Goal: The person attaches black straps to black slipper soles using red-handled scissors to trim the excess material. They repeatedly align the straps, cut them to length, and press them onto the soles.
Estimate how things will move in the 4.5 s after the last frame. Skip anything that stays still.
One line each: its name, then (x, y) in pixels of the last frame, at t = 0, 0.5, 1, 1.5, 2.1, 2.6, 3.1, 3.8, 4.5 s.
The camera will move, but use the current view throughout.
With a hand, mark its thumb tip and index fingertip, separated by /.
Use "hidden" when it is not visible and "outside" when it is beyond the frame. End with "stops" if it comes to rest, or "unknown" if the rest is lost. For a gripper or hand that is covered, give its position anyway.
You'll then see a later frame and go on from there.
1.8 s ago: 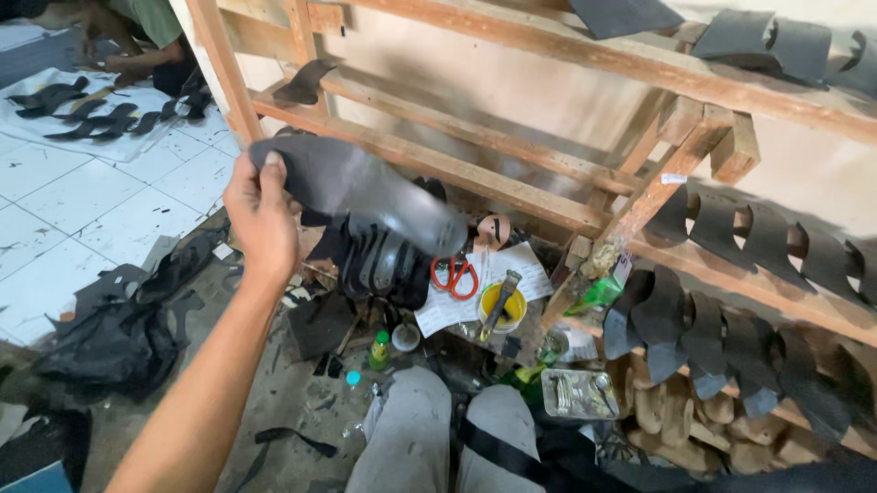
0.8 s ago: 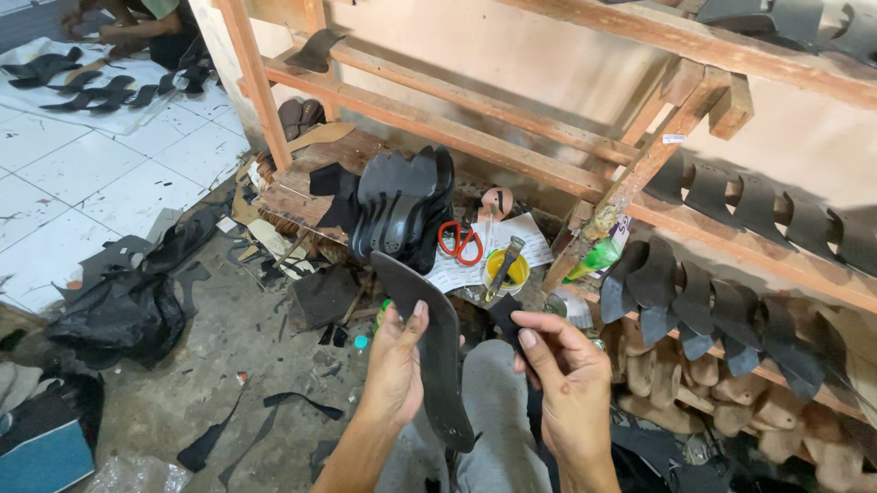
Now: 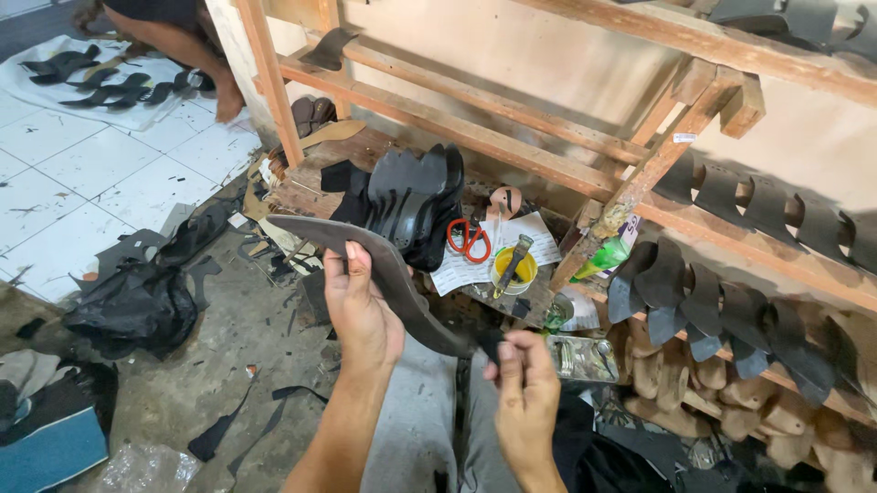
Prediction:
black slipper sole: (391, 281) (395, 283) (360, 273) (437, 328) (448, 304) (448, 303) (450, 303) (463, 323) (444, 312)
black strap: (492, 345) (517, 354) (534, 357) (547, 298) (490, 304) (485, 305) (485, 305) (506, 308) (481, 311)
left hand: (358, 250)/(361, 239) (366, 252)/(367, 243) (332, 243)/(338, 238) (420, 285)/(435, 270) (432, 276)/(426, 259) (438, 278)/(431, 255) (437, 278)/(432, 260) (456, 298)/(451, 271) (429, 272)/(478, 288)
right hand: (509, 340)/(504, 336) (466, 361)/(500, 309) (521, 358)/(534, 326) (544, 305)/(551, 293) (491, 323)/(496, 312) (482, 320)/(489, 302) (479, 321)/(482, 303) (486, 307)/(492, 304) (479, 329)/(476, 306)

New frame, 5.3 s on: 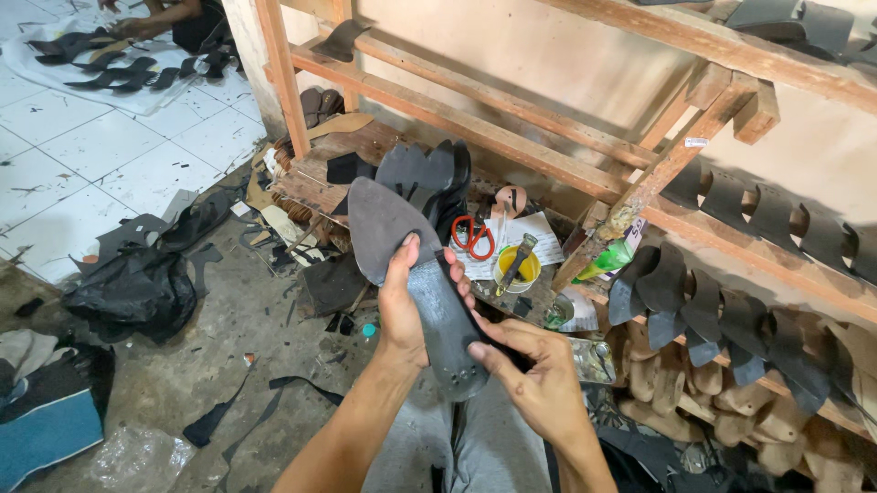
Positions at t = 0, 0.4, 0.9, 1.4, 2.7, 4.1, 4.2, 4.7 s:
black slipper sole: (425, 285) (439, 265) (395, 242) (386, 257) (470, 370) (523, 376) (521, 384) (505, 379)
black strap: (474, 318) (483, 288) (481, 306) (479, 305) (502, 281) (540, 344) (546, 349) (527, 346)
left hand: (409, 239)/(451, 260) (450, 259)/(479, 271) (397, 218)/(429, 240) (379, 227)/(412, 242) (474, 301)/(480, 297) (513, 293)/(542, 338) (510, 292)/(543, 336) (494, 288)/(525, 315)
right hand: (477, 348)/(478, 326) (483, 328)/(485, 303) (507, 345)/(506, 321) (489, 356)/(493, 333) (525, 345)/(526, 315) (561, 381)/(557, 364) (571, 378)/(566, 360) (547, 385)/(544, 363)

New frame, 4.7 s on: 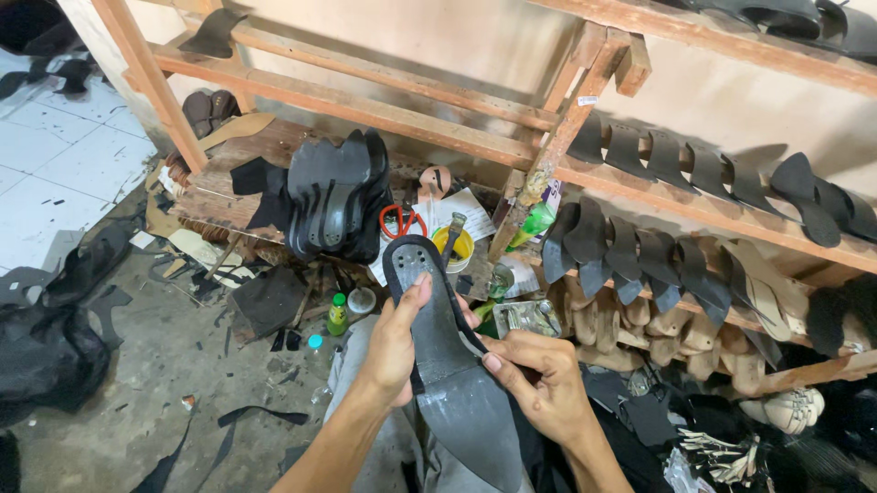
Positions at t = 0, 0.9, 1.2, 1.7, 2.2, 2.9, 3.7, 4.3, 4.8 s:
black slipper sole: (445, 363) (421, 345) (416, 341) (392, 320) (413, 353) (379, 331) (374, 345) (374, 335) (400, 379)
black strap: (462, 326) (444, 324) (442, 324) (439, 315) (451, 314) (424, 324) (428, 334) (432, 332) (464, 348)
red-handled scissors: (403, 219) (403, 219) (403, 219) (403, 219) (403, 219) (403, 219) (456, 232) (536, 471) (533, 370)
left hand: (420, 277)/(455, 297) (389, 278)/(430, 296) (376, 274)/(420, 293) (362, 284)/(401, 290) (420, 315)/(447, 317) (394, 327)/(390, 298) (388, 340)/(389, 326) (390, 332)/(384, 312) (429, 352)/(429, 344)
right hand: (486, 358)/(480, 338) (479, 347)/(468, 341) (480, 350)/(469, 355) (450, 349)/(445, 323) (493, 306)/(470, 289) (402, 255)/(399, 247) (438, 237)/(440, 248) (550, 449)/(535, 453) (508, 375)/(500, 384)

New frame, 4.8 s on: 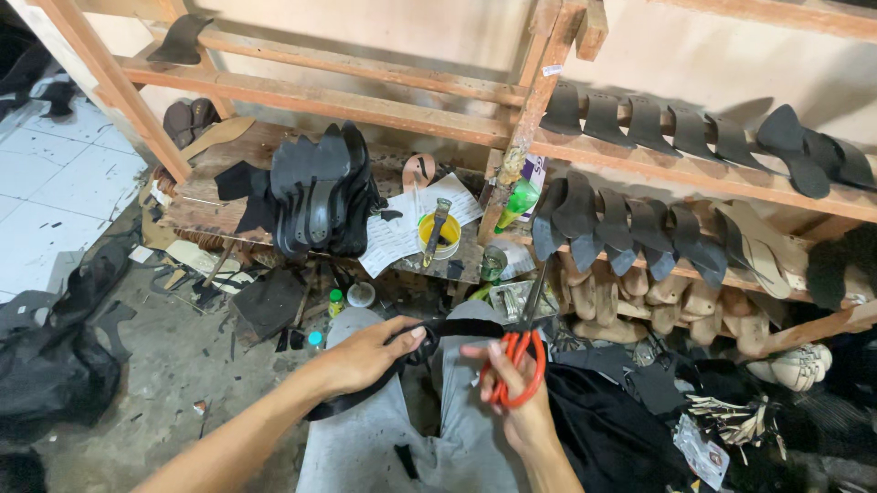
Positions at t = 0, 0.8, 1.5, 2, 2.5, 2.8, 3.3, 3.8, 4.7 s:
black slipper sole: (391, 364) (391, 350) (376, 344) (365, 354) (362, 352) (368, 355) (366, 354) (331, 335) (396, 346)
black strap: (452, 329) (435, 315) (416, 329) (420, 314) (416, 304) (421, 307) (415, 305) (323, 358) (395, 373)
red-handled scissors: (522, 345) (508, 280) (468, 396) (462, 387) (452, 373) (445, 363) (440, 364) (455, 437) hidden
left hand: (416, 335)/(419, 328) (405, 326)/(399, 331) (386, 308)/(398, 323) (391, 320)/(390, 308) (388, 315)/(388, 302) (392, 322)/(396, 309) (388, 321)/(388, 315) (341, 308)/(357, 289) (383, 318)/(400, 290)
right hand: (498, 351)/(491, 361) (474, 297)/(492, 294) (482, 394)/(466, 425) (456, 400)/(475, 413) (441, 403)/(468, 370) (430, 392)/(461, 343) (426, 395)/(462, 364) (452, 452)/(453, 453) (399, 333)/(404, 323)

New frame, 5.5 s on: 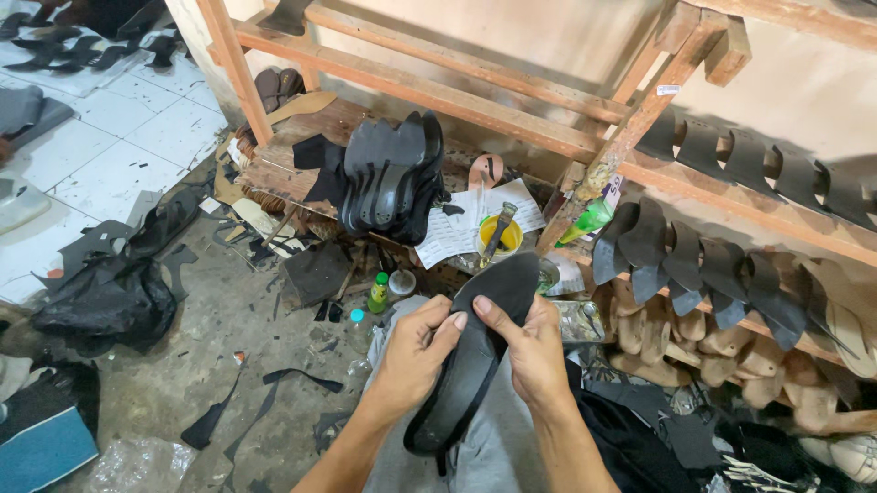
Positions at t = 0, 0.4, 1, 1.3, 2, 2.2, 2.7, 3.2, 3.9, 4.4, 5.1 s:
black slipper sole: (473, 353) (469, 349) (461, 343) (431, 309) (378, 288) (377, 287) (435, 411) (442, 364) (427, 338) (436, 286) (443, 294)
black strap: (441, 383) (442, 374) (435, 357) (456, 355) (421, 307) (423, 295) (479, 397) (466, 330) (441, 291) (432, 280) (456, 271)
left hand: (460, 320)/(456, 329) (462, 332)/(454, 338) (454, 321)/(459, 312) (403, 291)/(423, 285) (343, 282)/(361, 273) (355, 302)/(352, 273) (455, 397)/(450, 402) (442, 329)/(451, 325) (417, 292)/(424, 288) (431, 298)/(404, 254) (442, 308)/(466, 297)
right hand: (477, 306)/(478, 299) (467, 309)/(471, 304) (472, 284)/(466, 271) (468, 290)/(452, 287) (444, 348)/(432, 353) (467, 335)/(446, 344) (483, 326)/(483, 335) (477, 293)/(455, 296) (448, 348)/(441, 341) (462, 338)/(466, 319) (431, 370)/(471, 300)

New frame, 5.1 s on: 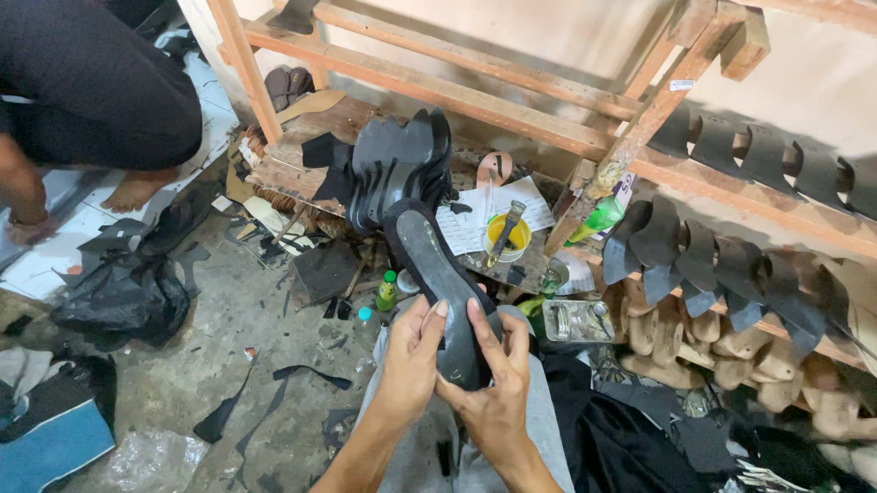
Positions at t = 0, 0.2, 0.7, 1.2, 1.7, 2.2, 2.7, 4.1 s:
black slipper sole: (445, 294) (449, 294) (450, 302) (464, 323) (455, 329) (466, 329) (491, 334) (467, 309)
black strap: (459, 271) (463, 271) (463, 275) (483, 295) (471, 297) (474, 302) (486, 310) (467, 306)
left hand: (444, 309)/(470, 297) (454, 317)/(470, 308) (415, 269)/(446, 246) (449, 290)/(471, 267) (405, 256)/(442, 249) (397, 248)/(420, 261) (446, 299)/(450, 300) (428, 302)/(440, 291)
right hand: (433, 371)/(474, 301) (438, 371)/(479, 300) (428, 378)/(495, 303) (480, 353)/(474, 342) (473, 358)/(468, 341) (489, 353)/(481, 337) (531, 342)/(521, 328) (509, 321)/(515, 308)

